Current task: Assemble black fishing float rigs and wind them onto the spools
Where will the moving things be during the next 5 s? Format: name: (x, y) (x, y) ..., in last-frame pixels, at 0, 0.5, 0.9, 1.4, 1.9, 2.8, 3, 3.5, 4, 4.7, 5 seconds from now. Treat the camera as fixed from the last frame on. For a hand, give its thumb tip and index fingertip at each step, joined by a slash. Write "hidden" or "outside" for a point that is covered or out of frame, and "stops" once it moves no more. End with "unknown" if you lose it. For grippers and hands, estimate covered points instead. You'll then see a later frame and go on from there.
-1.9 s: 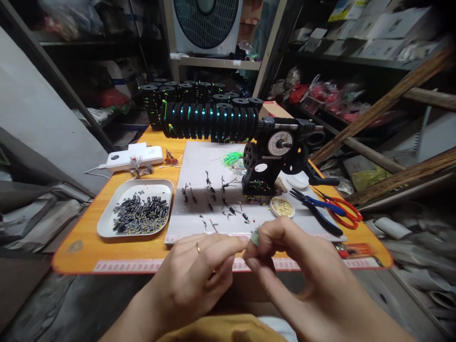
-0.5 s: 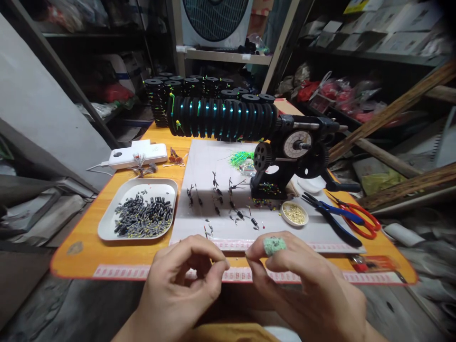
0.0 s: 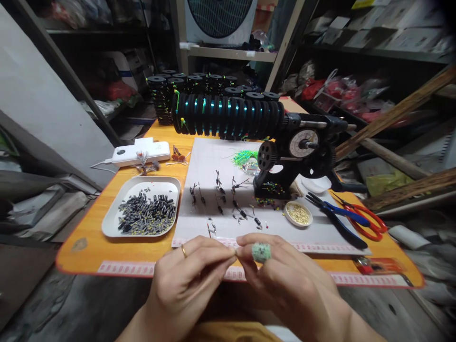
black fishing float rig on thin line: (210, 234) (210, 236) (210, 239) (207, 239) (212, 234) (203, 237) (205, 235) (204, 241) (207, 243) (205, 240) (206, 239)
left hand: (227, 262)/(240, 258) (227, 264)/(238, 269) (220, 263)/(218, 265) (217, 270)/(226, 270) (223, 258)/(218, 263) (211, 260)/(208, 271) (219, 270)/(225, 249) (223, 270)/(228, 279) (214, 268)/(222, 277) (213, 269)/(220, 273) (217, 269)/(223, 275)
right hand: (246, 270)/(239, 276) (255, 269)/(245, 274) (232, 265)/(225, 268) (235, 266)/(230, 278) (226, 266)/(218, 266) (235, 261)/(229, 265) (237, 265)/(230, 270) (242, 275)/(232, 281) (232, 269)/(218, 272) (229, 263)/(228, 275) (230, 265)/(231, 272)

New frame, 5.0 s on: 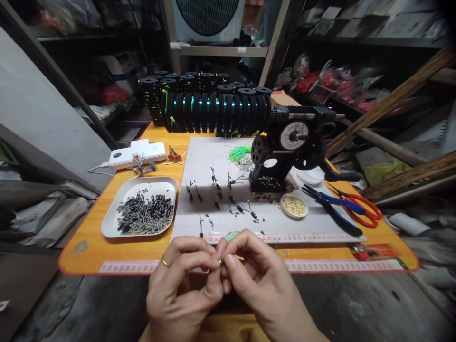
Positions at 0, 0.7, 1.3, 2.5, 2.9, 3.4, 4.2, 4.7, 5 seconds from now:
black fishing float rig on thin line: (201, 234) (199, 236) (198, 237) (204, 239) (202, 240) (209, 228) (215, 219) (232, 214) (230, 217)
left hand: (213, 261)/(218, 267) (211, 259)/(215, 266) (211, 261)/(215, 266) (216, 267)/(218, 274) (211, 268)/(208, 280) (220, 255)/(222, 259) (218, 235)/(225, 239) (227, 234)/(231, 237) (226, 233)/(231, 238)
right hand: (224, 257)/(226, 264) (222, 252)/(222, 257) (223, 256)/(221, 264) (218, 265)/(217, 274) (232, 278)/(223, 269) (240, 257)/(232, 260) (248, 238)/(244, 241) (257, 239)/(254, 239) (258, 238)/(255, 238)

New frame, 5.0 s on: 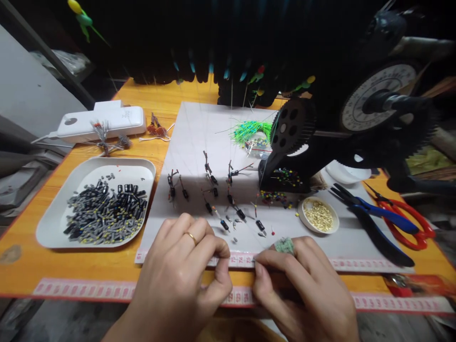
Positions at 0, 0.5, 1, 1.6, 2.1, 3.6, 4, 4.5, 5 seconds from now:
black fishing float rig on thin line: (224, 225) (233, 227) (243, 229) (237, 231) (234, 237) (241, 228) (241, 234) (244, 232) (215, 252)
left hand: (217, 252)/(223, 261) (216, 251)/(222, 261) (215, 250)/(222, 262) (214, 249)/(221, 260) (247, 284)/(258, 304) (221, 256)/(229, 264) (219, 249)/(224, 259) (214, 252)/(221, 259) unknown
right hand: (263, 261)/(259, 264) (270, 263)/(267, 265) (274, 263)/(274, 268) (271, 263)/(272, 265) (287, 285)/(284, 287) (281, 269)/(274, 270) (278, 266)/(275, 269) (277, 264)/(273, 267) (276, 308)/(267, 309)

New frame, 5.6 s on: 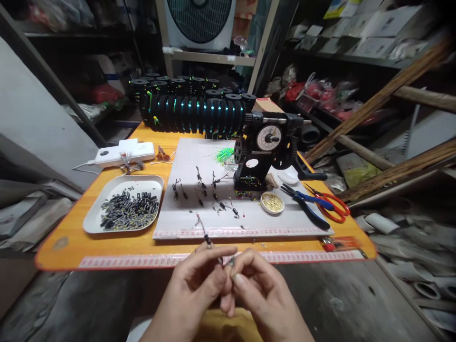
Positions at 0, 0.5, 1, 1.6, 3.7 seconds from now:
red-handled scissors: (329, 204) (329, 204) (332, 203) (283, 312) (356, 212)
left hand: (229, 264)/(233, 259) (236, 243)/(234, 246) (240, 245)/(234, 248) (227, 246)/(239, 252) unknown
right hand: (236, 273)/(235, 278) (224, 295)/(229, 299) (345, 206)/(336, 198) (269, 332)/(249, 293) (237, 245)/(223, 219)

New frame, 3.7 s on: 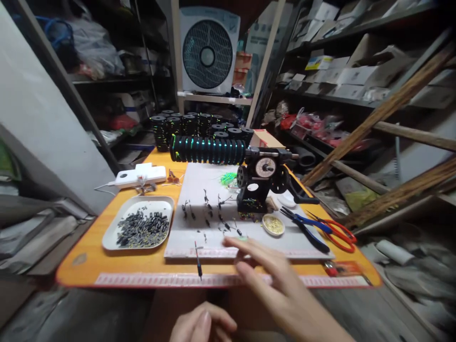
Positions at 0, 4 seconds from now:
right hand: (243, 261)/(231, 238) (178, 310)/(181, 330)

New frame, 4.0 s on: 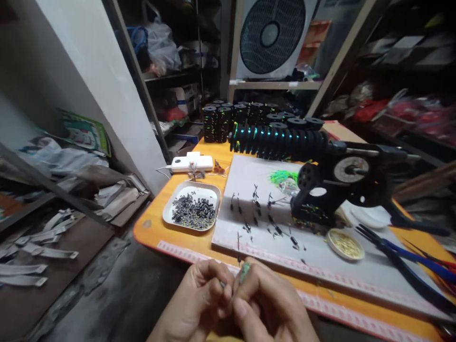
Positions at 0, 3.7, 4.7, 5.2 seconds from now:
black fishing float rig on thin line: (239, 260) (251, 245) (243, 246) (243, 252)
left hand: (224, 282)/(225, 289) (270, 315)/(256, 282) (254, 316)/(270, 321) (251, 295)/(262, 298)
right hand: (234, 302)/(240, 324) (282, 321)/(274, 334) (285, 330)/outside (270, 303)/(273, 303)

